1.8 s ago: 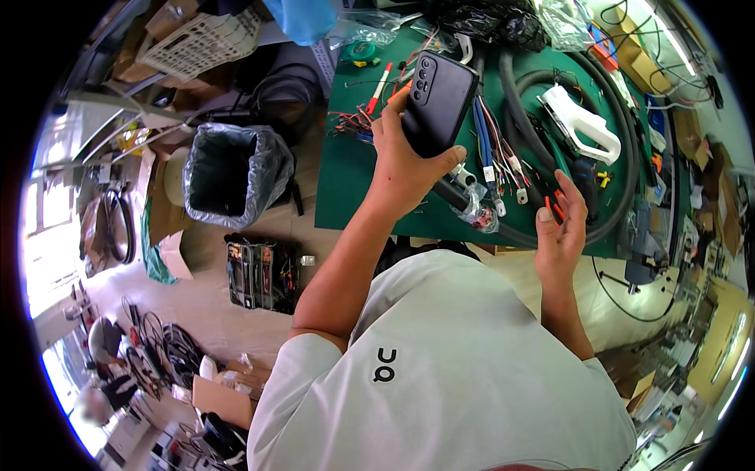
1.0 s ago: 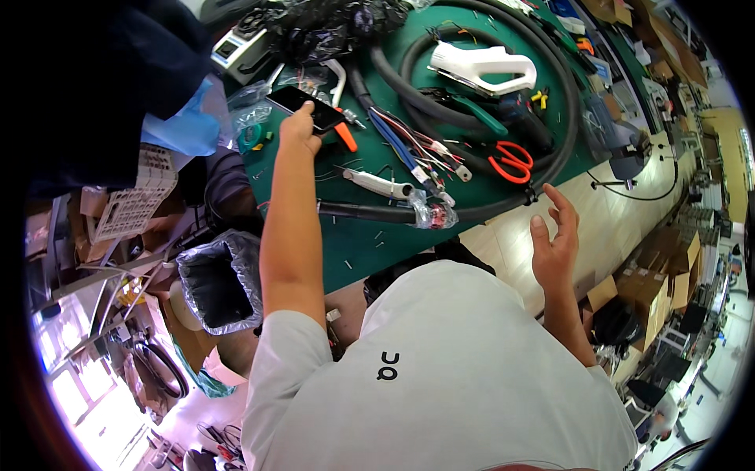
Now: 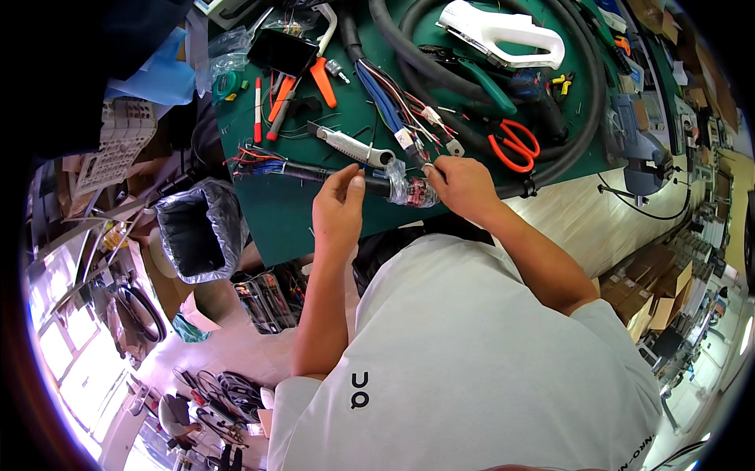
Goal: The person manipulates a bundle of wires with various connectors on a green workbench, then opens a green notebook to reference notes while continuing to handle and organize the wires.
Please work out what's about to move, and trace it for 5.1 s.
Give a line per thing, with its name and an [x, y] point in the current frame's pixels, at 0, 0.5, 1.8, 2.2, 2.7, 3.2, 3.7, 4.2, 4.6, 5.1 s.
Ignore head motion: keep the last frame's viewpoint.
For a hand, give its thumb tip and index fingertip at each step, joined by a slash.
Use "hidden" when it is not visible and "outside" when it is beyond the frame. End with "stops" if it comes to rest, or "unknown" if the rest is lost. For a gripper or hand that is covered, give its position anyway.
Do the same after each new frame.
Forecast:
bundle of thin wires with connectors: [419, 118] [419, 118] [419, 118] [380, 119] stops
thick blue wire with metal lug: [387, 112] [369, 110] [345, 111] [346, 114] [345, 112] [347, 115] stops
left hand: [357, 175]/[357, 166] [370, 139]/[382, 141] [335, 159]/[329, 160] [338, 162]/[333, 160] [336, 162]/[334, 160] stops
right hand: [425, 172]/[441, 178] [385, 190]/[399, 190] [417, 151]/[434, 134] [424, 150]/[432, 148] [425, 159]/[432, 151] [460, 159]/[465, 152] [471, 145]/[473, 140] [466, 143]/[467, 140] [459, 140]/[461, 139] [460, 148]/[461, 146]

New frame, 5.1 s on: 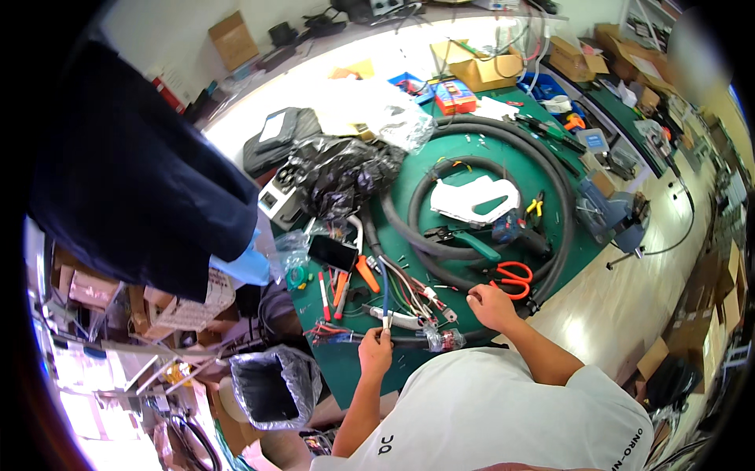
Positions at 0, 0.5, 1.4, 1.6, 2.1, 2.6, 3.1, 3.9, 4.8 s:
green notebook: outside outside outside outside outside outside outside [440, 243] [379, 274]
left hand: [386, 331]/[385, 333] [363, 291]/[351, 287] [336, 338]/[331, 345] [338, 338]/[333, 346] [349, 306]/[341, 311] [388, 264]/[377, 261] [391, 280]/[385, 272] [365, 265]/[387, 253] [381, 312]/[385, 305]
right hand: [471, 299]/[473, 296] [480, 294]/[482, 291] outside/[445, 9] outside outside outside [519, 6]/[514, 8] [491, 195]/[503, 209] [405, 282]/[400, 266]

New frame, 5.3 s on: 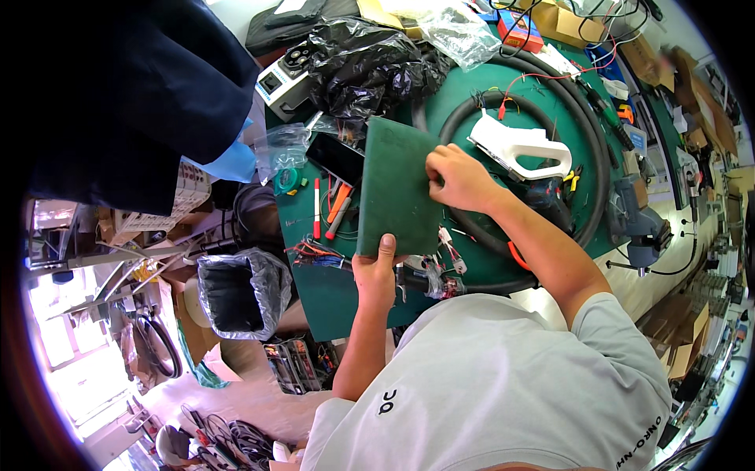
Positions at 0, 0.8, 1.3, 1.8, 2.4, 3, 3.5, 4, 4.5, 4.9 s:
green notebook: [401, 188] [364, 139] [359, 137] [351, 145] stops
left hand: [389, 234]/[391, 226] [405, 165]/[373, 152] [330, 146]/[321, 140] [374, 199]/[350, 157] [367, 191]/[331, 160] [381, 191]/[351, 159] [366, 191]/[326, 164] [314, 196]/[274, 199] [387, 182]/[352, 160] [393, 187]/[377, 171]
right hand: [437, 183]/[434, 176] [409, 131]/[404, 134] [422, 129]/[418, 132] [428, 128]/[432, 106] [442, 137]/[446, 119] [438, 139]/[443, 122] stops

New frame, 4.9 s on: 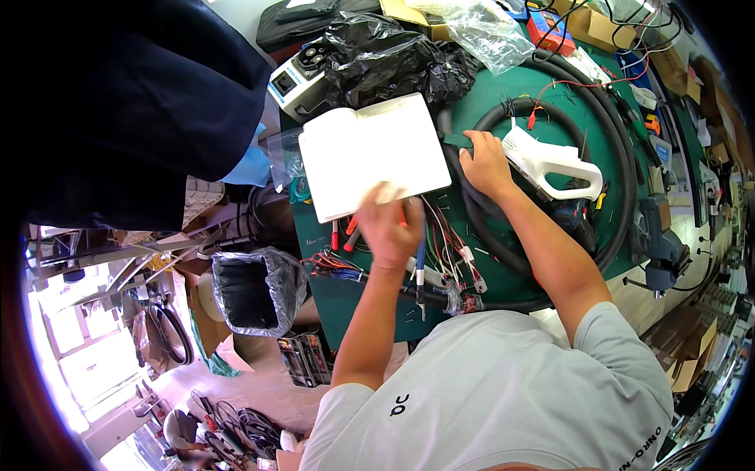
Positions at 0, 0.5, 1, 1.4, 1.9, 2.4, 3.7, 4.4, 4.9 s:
left hand: [415, 203]/[400, 186] [415, 197]/[380, 170] [384, 188]/[345, 175] [420, 214]/[404, 181] [413, 237]/[406, 205] [415, 246]/[397, 228] [410, 191]/[399, 176] [365, 195]/[371, 198] unknown
right hand: [464, 150]/[468, 133] [462, 150]/[466, 131] [464, 151]/[468, 132] [468, 152]/[472, 130] [480, 220]/[480, 198] [503, 223]/[509, 203] unknown

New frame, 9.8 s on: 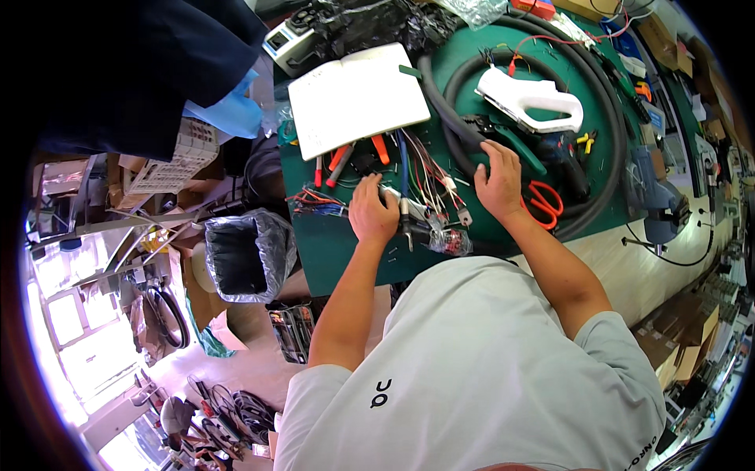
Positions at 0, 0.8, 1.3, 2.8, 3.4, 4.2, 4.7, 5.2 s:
left hand: [387, 192]/[379, 177] [351, 220]/[341, 212] [415, 197]/[405, 182] [401, 189]/[405, 178] [437, 177]/[417, 174] [429, 162]/[436, 164] [427, 152]/[436, 151] [425, 162]/[433, 174]
right hand: [483, 166]/[485, 145] [448, 199]/[458, 183] [460, 180]/[466, 190] [460, 179]/[461, 183] [461, 179]/[457, 186] [464, 170]/[458, 179] [456, 181]/[444, 187] [431, 180]/[428, 190]

